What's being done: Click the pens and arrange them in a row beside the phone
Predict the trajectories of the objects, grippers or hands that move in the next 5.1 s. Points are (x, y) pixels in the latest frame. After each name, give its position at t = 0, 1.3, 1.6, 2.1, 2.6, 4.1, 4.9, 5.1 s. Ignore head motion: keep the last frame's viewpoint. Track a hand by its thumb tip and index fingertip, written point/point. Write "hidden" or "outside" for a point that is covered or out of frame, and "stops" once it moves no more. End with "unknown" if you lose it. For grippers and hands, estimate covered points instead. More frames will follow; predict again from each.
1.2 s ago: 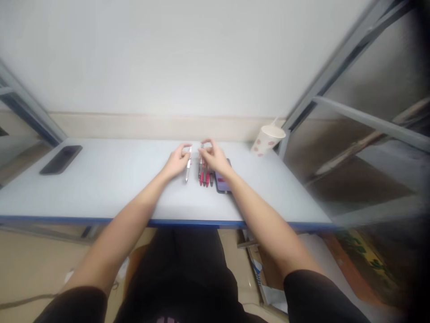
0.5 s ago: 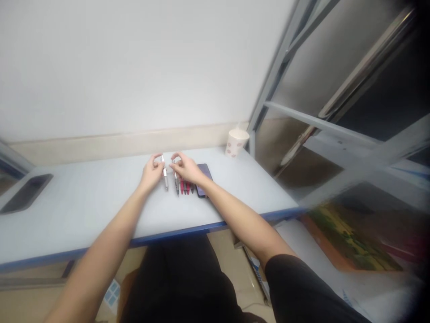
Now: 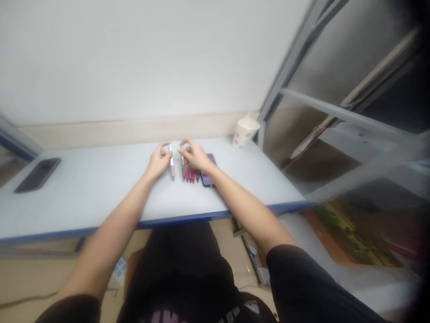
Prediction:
white pen: (171, 162) (175, 149) (178, 157) (182, 157) (180, 157) (184, 149) (184, 149) (181, 152)
left hand: (172, 154)/(171, 145) (173, 152)/(174, 148) (177, 157)/(178, 163) (180, 159)/(179, 165) (178, 156)/(178, 162) stops
right hand: (178, 151)/(180, 148) (180, 141)/(187, 157) (181, 153)/(195, 163) (186, 156)/(190, 158) (185, 157)/(190, 158) (190, 137)/(191, 141) (189, 139)/(192, 144) (184, 147)/(185, 148)

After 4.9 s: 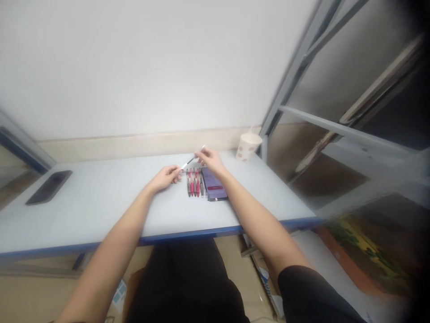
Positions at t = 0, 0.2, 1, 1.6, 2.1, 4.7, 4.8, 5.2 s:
white pen: (189, 162) (186, 165) (178, 164) (178, 162) (175, 160) (174, 164) (174, 164) (179, 168)
left hand: (184, 170)/(182, 175) (183, 168)/(182, 174) (179, 162)/(175, 162) (175, 159)/(171, 161) (174, 157)/(169, 160) unknown
right hand: (194, 153)/(196, 157) (189, 160)/(190, 161) (188, 158)/(194, 172) (191, 164)/(195, 161) (190, 161)/(195, 163) (182, 163)/(193, 173) (182, 163)/(192, 174) (186, 165)/(193, 174)

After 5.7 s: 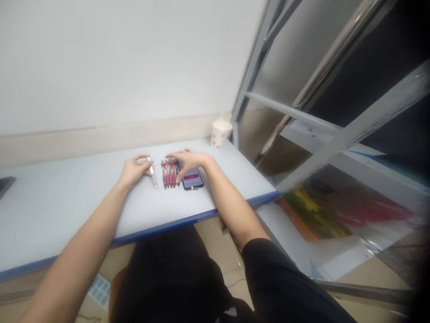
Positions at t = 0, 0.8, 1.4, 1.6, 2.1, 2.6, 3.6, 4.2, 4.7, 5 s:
white pen: (152, 171) (149, 175) (145, 176) (146, 176) (141, 178) stops
black pen: (177, 174) (175, 173) (175, 172) (175, 173) (173, 174) (164, 171) (161, 158) (165, 151) (162, 156) (160, 159)
left hand: (155, 162)/(151, 157) (157, 164)/(154, 161) (157, 164)/(156, 161) (158, 164)/(157, 160) (157, 164)/(157, 161) (158, 166)/(158, 162) (159, 169)/(161, 167) (164, 175)/(163, 171) (156, 160)/(157, 163) (154, 159)/(154, 170)
right hand: (176, 183)/(165, 158) (173, 183)/(166, 163) (174, 178)/(169, 158) (172, 178)/(168, 162) (172, 171)/(178, 172) (161, 173)/(168, 178) (162, 159)/(166, 164) (164, 153)/(169, 154) (158, 153)/(169, 157) (156, 155)/(169, 161)

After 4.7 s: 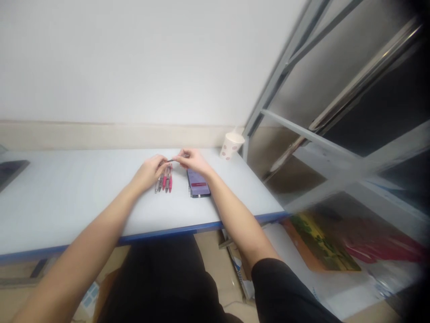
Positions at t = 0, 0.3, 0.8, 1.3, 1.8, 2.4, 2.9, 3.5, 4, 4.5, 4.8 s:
left hand: (168, 163)/(168, 166) (166, 162)/(164, 172) (166, 163)/(163, 174) (166, 162)/(162, 173) (172, 161)/(171, 171) (171, 163)/(172, 169) (170, 163)/(172, 168) (166, 165)/(168, 164) (166, 167)/(168, 167) stops
right hand: (171, 157)/(181, 162) (170, 158)/(180, 165) (172, 167)/(176, 165) (175, 161)/(179, 164) (182, 152)/(180, 144) (189, 141)/(190, 136) (178, 154)/(182, 158) (176, 160)/(181, 167) stops

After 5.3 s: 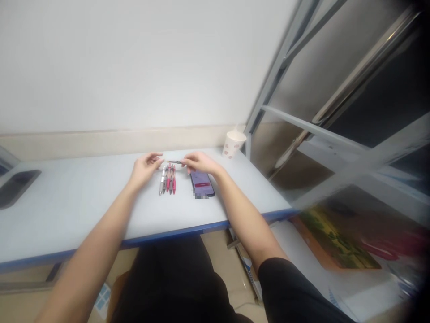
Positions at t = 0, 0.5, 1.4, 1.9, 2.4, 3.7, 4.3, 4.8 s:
black pen: (173, 161) (171, 166) (177, 170) (179, 166) (191, 161) (192, 170) (191, 171) (188, 172)
red pen: (174, 180) (174, 180) (174, 180) (175, 180) (174, 180) (163, 167) stops
left hand: (166, 160)/(163, 157) (164, 156)/(158, 155) (176, 173)/(173, 174) (178, 178)/(174, 179) (175, 176)/(173, 180) (167, 160)/(160, 157) (166, 160)/(158, 154) (166, 162)/(158, 153)
right hand: (178, 163)/(183, 170) (174, 172)/(182, 176) (174, 163)/(175, 155) (176, 156)/(182, 150) (187, 148)/(195, 144) (179, 157)/(187, 155) (176, 160)/(183, 157) (175, 160)/(183, 157)

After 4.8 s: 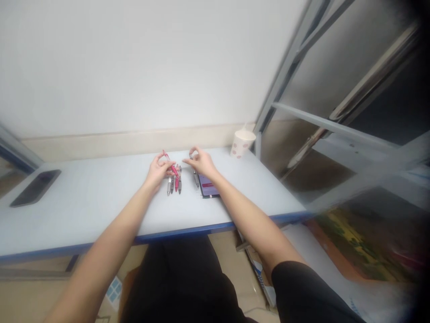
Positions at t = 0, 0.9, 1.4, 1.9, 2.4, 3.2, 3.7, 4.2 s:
black pen: (196, 172) (194, 179) (197, 182) stops
red pen: (172, 165) (171, 165) (171, 165) (172, 161) (178, 161) (181, 163) (186, 158) (187, 156)
left hand: (174, 162)/(166, 154) (170, 159)/(167, 156) (167, 160)/(165, 157) (172, 154)/(166, 159) (176, 161)/(175, 165) (175, 163)/(170, 173) (179, 167)/(179, 170) (180, 167)/(179, 170)
right hand: (183, 160)/(190, 157) (191, 169)/(192, 167) (192, 166)/(191, 164) (179, 163)/(187, 169) (184, 152)/(193, 168) (184, 164)/(187, 161) (196, 143)/(197, 143) (198, 138)/(200, 141)

